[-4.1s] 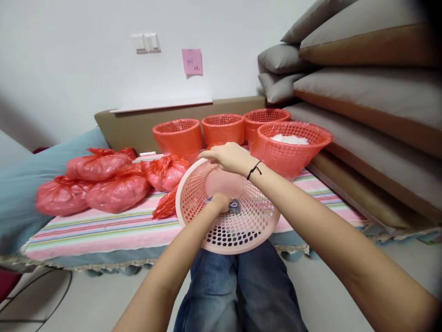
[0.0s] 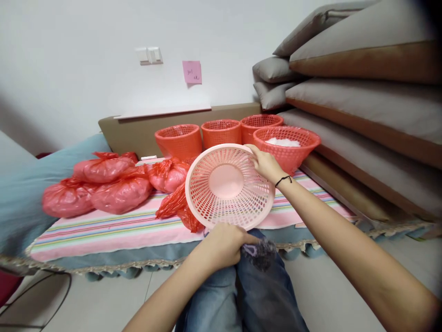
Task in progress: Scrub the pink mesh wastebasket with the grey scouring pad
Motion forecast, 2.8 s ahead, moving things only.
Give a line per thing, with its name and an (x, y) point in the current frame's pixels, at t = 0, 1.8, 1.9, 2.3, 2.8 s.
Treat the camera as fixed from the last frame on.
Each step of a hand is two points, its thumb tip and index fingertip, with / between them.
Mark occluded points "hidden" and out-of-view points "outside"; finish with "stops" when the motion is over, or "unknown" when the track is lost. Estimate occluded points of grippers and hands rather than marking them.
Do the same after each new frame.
pink mesh wastebasket: (230, 188) (224, 192) stops
grey scouring pad: (251, 252) hidden (227, 195) (229, 212) (245, 248)
right hand: (254, 160)/(245, 147) (263, 176)/(259, 164) (265, 178)/(261, 165) (265, 181)/(260, 168) (263, 186)/(258, 174)

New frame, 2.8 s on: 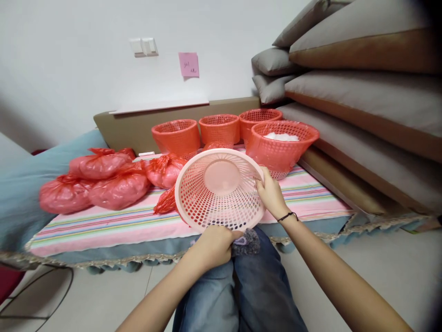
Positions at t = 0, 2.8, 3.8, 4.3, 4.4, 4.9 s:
pink mesh wastebasket: (220, 190) (229, 196) stops
grey scouring pad: (241, 243) (229, 208) (221, 182) (221, 189) (221, 190) (221, 197)
left hand: (228, 245)/(240, 243) (238, 213)/(236, 208) (226, 183)/(229, 178) unknown
right hand: (259, 181)/(255, 169) (233, 156)/(231, 149) (228, 157)/(225, 152) (224, 158)/(222, 154) (223, 158)/(221, 155) (228, 156)/(226, 153)

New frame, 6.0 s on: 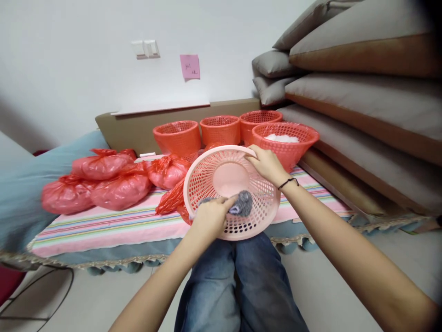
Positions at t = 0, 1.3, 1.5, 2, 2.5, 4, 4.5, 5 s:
pink mesh wastebasket: (231, 191) (214, 193) (216, 194) (216, 197) (219, 191) (217, 202) (215, 197) (216, 194)
grey scouring pad: (233, 204) (217, 197) (218, 202) (216, 236) (254, 278) hidden hidden (216, 199)
left hand: (223, 212)/(237, 196) (229, 199)/(226, 192) (225, 207)/(223, 205) (217, 244)/(227, 231) (231, 271)/(255, 266) unknown
right hand: (246, 156)/(245, 153) (244, 167)/(240, 161) (248, 169)/(244, 162) (248, 175)/(244, 168) (252, 173)/(249, 167) (246, 187)/(241, 179) (215, 160)/(209, 159) (219, 155)/(214, 152)

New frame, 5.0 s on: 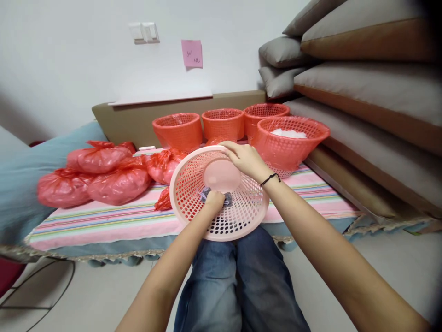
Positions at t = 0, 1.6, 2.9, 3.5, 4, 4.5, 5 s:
pink mesh wastebasket: (220, 192) (221, 193) (215, 199) (222, 204) (228, 207) (235, 205) (240, 206)
grey scouring pad: (218, 196) (226, 174) (217, 198) (218, 258) (229, 206) (234, 216) (234, 218)
left hand: (230, 203)/(228, 195) (225, 177)/(229, 168) (232, 200)/(229, 193) (217, 270)/(233, 252) (222, 221)/(233, 201) (236, 233)/(242, 217) (224, 225)/(229, 218)
right hand: (224, 150)/(217, 146) (258, 171)/(252, 165) (257, 177)/(253, 171) (266, 197)/(264, 188) (265, 221)/(266, 210) (277, 226)/(289, 213) (246, 228)/(237, 213)

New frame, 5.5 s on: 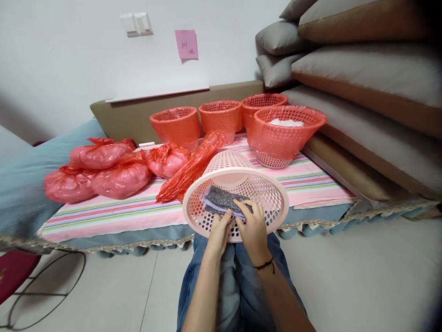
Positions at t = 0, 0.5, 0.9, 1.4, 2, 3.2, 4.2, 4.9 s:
grey scouring pad: (226, 203) (232, 212) (233, 214) (229, 216) (234, 222) (232, 223) (226, 221) (232, 227)
left hand: (229, 208)/(228, 201) (231, 216)/(229, 203) (232, 217)/(227, 205) (231, 213)/(226, 203) (231, 217)/(222, 203) (221, 215)/(217, 206) (211, 213)/(208, 206) (217, 218)/(215, 206)
right hand: (240, 214)/(233, 200) (250, 211)/(248, 204) (248, 214)/(246, 206) (235, 220)/(233, 209) (244, 216)/(240, 209) (245, 215)/(243, 207) (242, 220)/(246, 225) (246, 215)/(252, 200)

